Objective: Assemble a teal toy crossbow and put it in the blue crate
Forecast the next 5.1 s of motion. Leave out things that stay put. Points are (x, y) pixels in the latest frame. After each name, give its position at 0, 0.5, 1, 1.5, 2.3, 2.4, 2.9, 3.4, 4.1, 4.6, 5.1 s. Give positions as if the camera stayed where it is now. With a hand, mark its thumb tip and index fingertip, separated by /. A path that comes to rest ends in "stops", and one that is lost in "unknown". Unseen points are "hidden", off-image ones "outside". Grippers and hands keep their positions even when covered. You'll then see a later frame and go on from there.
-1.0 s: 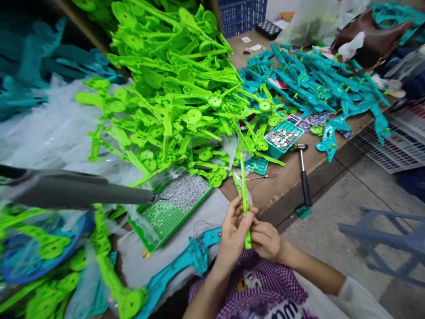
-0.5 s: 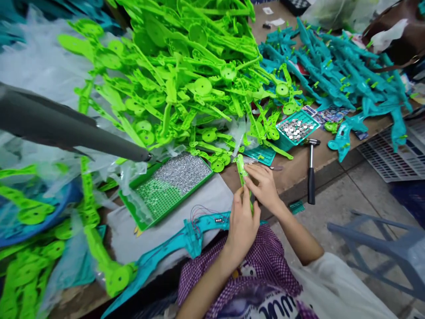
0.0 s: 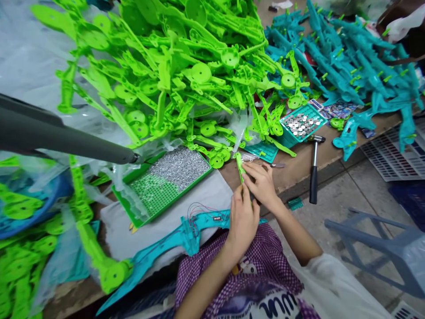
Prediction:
lime green crossbow limb: (242, 177) (242, 177) (244, 183) (245, 185) (247, 189) (246, 189) (246, 187) (246, 192) (238, 167) (235, 167) (240, 174)
grey electric screwdriver: (56, 136) (56, 136) (56, 136) (56, 136) (56, 136) (56, 136) (56, 136) (56, 136) (114, 155) (119, 155) (115, 131)
left hand: (252, 201)/(248, 180) (250, 202)/(246, 184) (253, 201)/(246, 183) (253, 223)/(253, 196) (251, 203)/(244, 192) (252, 203)/(244, 190) (252, 203)/(243, 181) (252, 202)/(249, 193) (246, 201)/(248, 192) (244, 200)/(245, 194) (249, 203)/(249, 196)
right hand: (243, 174)/(239, 167) (243, 173)/(238, 168) (241, 172)/(234, 161) (240, 169)/(233, 159) (240, 169)/(233, 160) (240, 169)/(232, 160) (240, 168)/(234, 158) (69, 148)/(74, 92) (43, 186)/(85, 186) (57, 186)/(94, 186) (20, 161)/(83, 165)

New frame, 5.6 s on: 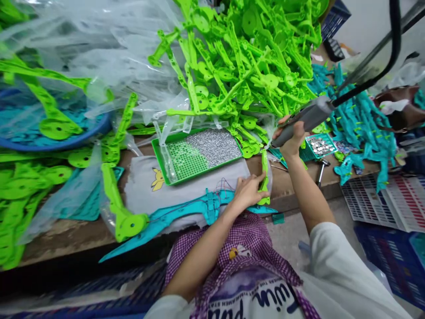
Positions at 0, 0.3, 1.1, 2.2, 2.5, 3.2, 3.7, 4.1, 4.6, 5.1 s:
lime green crossbow limb: (265, 175) (266, 175) (266, 174) (264, 160) (263, 161) (265, 177) (266, 177) (265, 175) (265, 170) (263, 157)
grey electric screwdriver: (302, 121) (302, 123) (287, 122) (171, 116) (176, 111) (328, 159) (311, 159) (311, 158) (325, 138) (171, 120)
left hand: (269, 192)/(266, 172) (268, 192)/(265, 172) (268, 193)/(266, 173) (264, 197)/(267, 180) (264, 194)/(265, 182) (269, 193)/(266, 171) (267, 193)/(265, 171) (267, 194)/(264, 172) (264, 184)/(262, 170) (258, 183)/(257, 168)
right hand: (299, 120)/(281, 124) (299, 122)/(281, 125) (282, 119)/(272, 128) (138, 119)/(149, 133) (146, 113)/(149, 128) (334, 167)/(298, 160) (314, 164)/(288, 161) (312, 167)/(287, 163) (324, 138)/(293, 137) (146, 122)/(156, 138)

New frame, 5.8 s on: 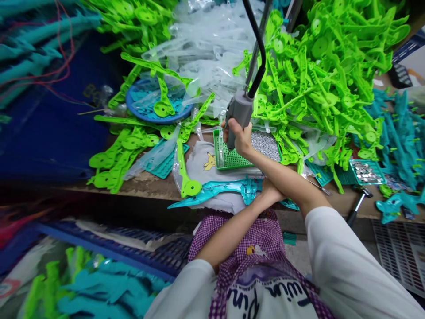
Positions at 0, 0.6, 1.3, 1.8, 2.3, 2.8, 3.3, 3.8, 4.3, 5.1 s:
lime green crossbow limb: (300, 167) (300, 167) (304, 182) (306, 182) (306, 180) (313, 182) stops
grey electric screwdriver: (238, 118) (244, 115) (390, 195) (362, 194) (364, 198) (337, 147) (325, 138) (320, 136) (257, 65) (257, 65)
left hand: (290, 190)/(284, 177) (289, 190)/(287, 178) (292, 190)/(289, 188) (293, 190)/(292, 188) (292, 191)/(289, 189) (278, 205)/(289, 204) (253, 177)/(256, 175) (257, 185)/(261, 178) (253, 182)/(255, 177) (255, 185)/(264, 191)
right hand: (227, 117)/(223, 127) (233, 112)/(224, 120) (377, 200)/(338, 185) (347, 199)/(324, 187) (343, 204)/(317, 190) (327, 156)/(326, 151) (303, 158)/(309, 151) (297, 157)/(301, 152) (261, 205)/(258, 201) (253, 208)/(248, 206)

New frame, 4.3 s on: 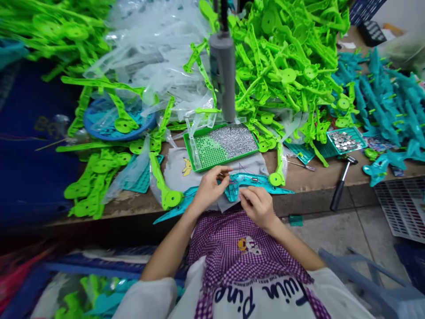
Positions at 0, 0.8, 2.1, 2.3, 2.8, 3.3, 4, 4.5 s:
left hand: (229, 178)/(232, 172) (234, 180)/(245, 183) (235, 186)/(240, 187) (237, 177)/(236, 178) (232, 174)/(230, 173) (228, 179)/(224, 182) (231, 196)/(238, 196) (233, 193)/(232, 199)
right hand: (240, 198)/(236, 195) (236, 202)/(231, 201) (225, 172)/(218, 174) (245, 165)/(241, 163) (229, 191)/(232, 186) (245, 180)/(240, 176) (238, 175)/(232, 174) (236, 175)/(236, 173)

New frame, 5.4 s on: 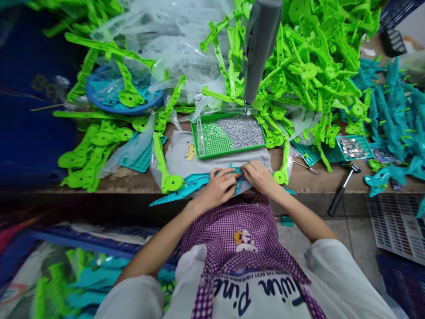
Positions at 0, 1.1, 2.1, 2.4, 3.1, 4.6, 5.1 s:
left hand: (235, 185)/(236, 189) (235, 185)/(235, 189) (244, 175)/(241, 175) (243, 173)/(240, 172) (240, 191)/(244, 178) (252, 173)/(245, 175) (251, 172)/(245, 176)
right hand: (244, 170)/(241, 172) (243, 172)/(240, 173) (245, 170)/(242, 173) (244, 170)/(236, 167) (248, 185)/(242, 174) (259, 183)/(255, 179) (256, 185)/(253, 174)

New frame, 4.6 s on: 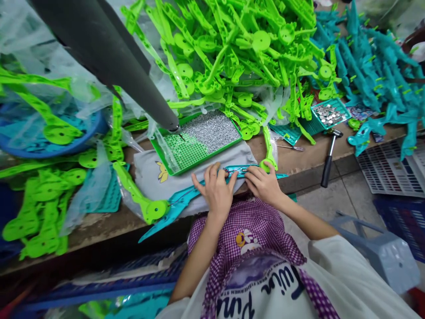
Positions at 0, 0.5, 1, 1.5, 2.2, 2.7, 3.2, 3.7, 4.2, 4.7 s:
teal crossbow body half with wires: (222, 180) (219, 178) (217, 176) (221, 173) (223, 174) (213, 177) (205, 183) (210, 183) stops
teal crossbow cover half with green trigger: (389, 117) (389, 117) (389, 117) (391, 121) (380, 135) (276, 169) (241, 175) stops
left hand: (235, 172)/(230, 177) (234, 171)/(229, 177) (232, 172)/(227, 175) (227, 169)/(221, 175) (232, 170)/(223, 175) (230, 170)/(225, 177) (230, 181)/(225, 181) stops
right hand: (246, 179)/(242, 176) (244, 183)/(238, 172) (346, 108)/(337, 108) (359, 138)/(369, 141) (371, 152)/(372, 149) (251, 204)/(248, 189) (224, 211)/(235, 212) (284, 137)/(284, 135) (298, 142)/(293, 142) (286, 144)/(283, 145)

